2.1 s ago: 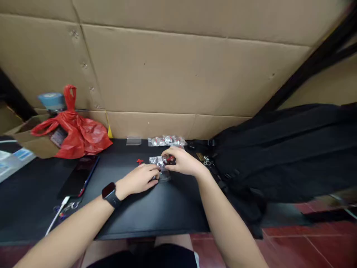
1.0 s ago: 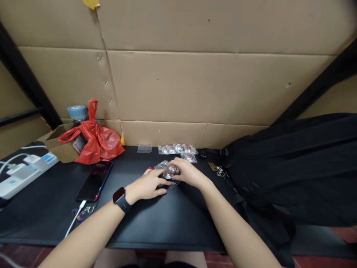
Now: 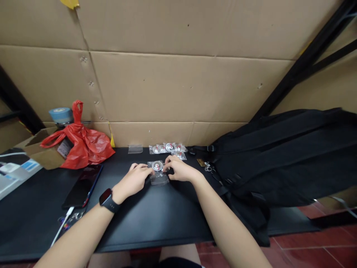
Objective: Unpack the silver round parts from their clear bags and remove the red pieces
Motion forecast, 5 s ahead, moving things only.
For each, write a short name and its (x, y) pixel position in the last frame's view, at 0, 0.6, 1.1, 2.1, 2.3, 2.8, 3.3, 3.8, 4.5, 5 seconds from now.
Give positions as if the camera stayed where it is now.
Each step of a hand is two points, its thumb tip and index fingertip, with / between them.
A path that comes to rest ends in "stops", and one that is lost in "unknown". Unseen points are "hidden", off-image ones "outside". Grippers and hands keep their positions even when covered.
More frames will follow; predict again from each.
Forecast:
clear plastic bag: (158, 173) (156, 167) (155, 170) (157, 160) (165, 158) stops
silver round part with red piece: (158, 167) (156, 167) (155, 169) (158, 160) (165, 157) stops
silver round disc: hidden hidden hidden hidden hidden hidden hidden (167, 165) (159, 163) (153, 163)
small red piece: (142, 169) (142, 169) (142, 169) (142, 169) (142, 169) (142, 169) (142, 169) (145, 171) (150, 167) (150, 163)
left hand: (143, 177)/(155, 176) (150, 173)/(153, 162) (148, 172)/(152, 167) (149, 167)/(151, 167) (146, 168)/(150, 166) (139, 165)/(143, 163) (140, 161)/(141, 164) (145, 170)/(144, 171) (150, 167)/(149, 168) (151, 165)/(152, 165)
right hand: (168, 178)/(163, 174) (164, 168)/(164, 170) (160, 170)/(162, 170) (163, 163)/(165, 153) (170, 160)/(170, 152) (161, 162)/(160, 160) (161, 162)/(161, 159) (165, 171)/(161, 164) (160, 170)/(159, 154) (154, 171)/(158, 155)

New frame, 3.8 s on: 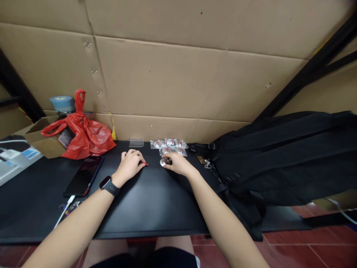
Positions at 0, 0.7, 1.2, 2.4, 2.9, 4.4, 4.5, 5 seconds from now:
silver round disc with red center: (164, 162) (166, 158) (163, 161) (162, 161) (154, 174) stops
silver round disc: (167, 160) (160, 157) (155, 157) (153, 159) (163, 165) (162, 174) (162, 172) (157, 160)
small red piece: (146, 165) (151, 161) (151, 157) hidden (145, 166) (146, 159) (145, 158) (151, 158)
left hand: (145, 164)/(145, 165) (151, 161)/(150, 162) (153, 159)/(153, 159) (147, 153)/(151, 151) (141, 163)/(147, 162) (146, 159)/(147, 160) (146, 159)/(147, 160) (150, 157)/(150, 158)
right hand: (165, 166)/(161, 159) (161, 164)/(161, 149) (155, 165)/(160, 149) (154, 159)/(153, 161) (158, 168)/(159, 170) (166, 182)/(155, 170) (165, 180)/(156, 171) (160, 166)/(154, 154)

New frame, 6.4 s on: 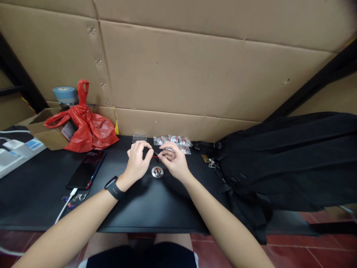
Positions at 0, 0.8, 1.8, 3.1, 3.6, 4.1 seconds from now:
silver round disc with red center: (157, 172) (156, 173) (157, 156) (169, 160) (168, 159) (163, 157)
silver round disc: (159, 156) (150, 158) (153, 155) (165, 160) (164, 160) (160, 158)
clear plastic bag: (139, 138) (139, 138) (139, 138) (158, 153) (152, 152) (152, 152)
left hand: (152, 150)/(153, 150) (151, 157)/(151, 158) (154, 154)/(154, 156) (154, 169)/(160, 164) (151, 170)/(158, 165) (150, 174)/(157, 170)
right hand: (159, 156)/(160, 150) (159, 173)/(157, 172) (152, 164)/(153, 150) (165, 167)/(160, 157) (164, 166)/(161, 154) (159, 165)/(160, 156)

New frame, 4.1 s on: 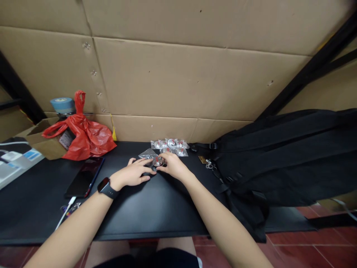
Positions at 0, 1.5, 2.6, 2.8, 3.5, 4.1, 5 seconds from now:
silver round disc with red center: (160, 161) (158, 159) (144, 154) (144, 157) (143, 173) (153, 156) (153, 156)
clear plastic bag: (149, 156) (149, 158) (143, 157) (143, 161) (143, 174) (152, 157) (152, 157)
left hand: (149, 178)/(156, 175) (146, 182)/(156, 176) (145, 169)/(144, 163) (144, 173)/(143, 163) (144, 176)/(143, 172) (149, 152)/(144, 152) (130, 230)/(129, 178)
right hand: (157, 169)/(157, 160) (155, 165)/(157, 159) (145, 166)/(145, 160) (146, 172)/(145, 162) (150, 175)/(147, 171) (164, 167)/(163, 165) (162, 173)/(164, 166)

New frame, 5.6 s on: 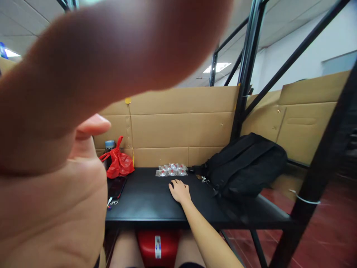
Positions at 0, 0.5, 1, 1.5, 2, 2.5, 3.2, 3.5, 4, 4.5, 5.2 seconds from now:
clear plastic bag: (172, 173) (172, 173) hidden hidden hidden hidden hidden hidden (172, 173) (166, 169) (164, 174)
silver round part with red piece: (172, 173) (172, 173) hidden hidden hidden hidden hidden hidden (173, 173) (168, 166) (164, 172)
clear plastic bag: (161, 173) (161, 173) (161, 173) (160, 173) (163, 174) (165, 165) (166, 165) (163, 164) (144, 167) stops
right hand: (172, 185)/(172, 182) (172, 185)/(173, 182) (168, 180)/(165, 173) (163, 175)/(161, 174) (166, 166)/(168, 175) (170, 162)/(167, 165) (167, 166)/(170, 162) (167, 166)/(168, 162) (176, 177)/(171, 172) (170, 163)/(169, 164) (165, 167)/(162, 169)

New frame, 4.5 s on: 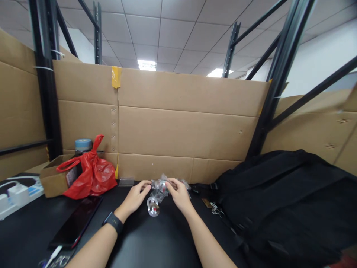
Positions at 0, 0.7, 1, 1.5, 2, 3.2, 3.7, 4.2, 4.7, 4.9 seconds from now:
clear plastic bag: (160, 190) (155, 198) (155, 199) (156, 188) (156, 188) hidden hidden hidden hidden hidden
silver round part with red piece: (162, 186) (155, 195) (155, 201) (157, 214) stops
clear plastic bag: (185, 195) (185, 195) (185, 195) (185, 195) (185, 195) (177, 195) (156, 200) (152, 200) (154, 194) (154, 190)
silver round part with red piece: (184, 194) (184, 194) (184, 194) hidden hidden (180, 192) (160, 192) (152, 201) (153, 209) (153, 209)
left hand: (150, 187)/(153, 185) (153, 197)/(154, 194) (152, 196)/(153, 193) (147, 188)/(144, 184) (154, 196)/(158, 194) (133, 188)/(134, 181) (150, 188)/(152, 188) (150, 191)/(151, 192) (150, 192)/(149, 183) (148, 189)/(147, 181)
right hand: (166, 183)/(164, 182) (157, 189)/(153, 189) (159, 187)/(155, 186) (161, 189)/(165, 181) (161, 189)/(163, 179) (180, 196)/(179, 193) (161, 192)/(165, 191) (158, 190)/(158, 190) (161, 188)/(163, 185) (162, 188)/(165, 182)

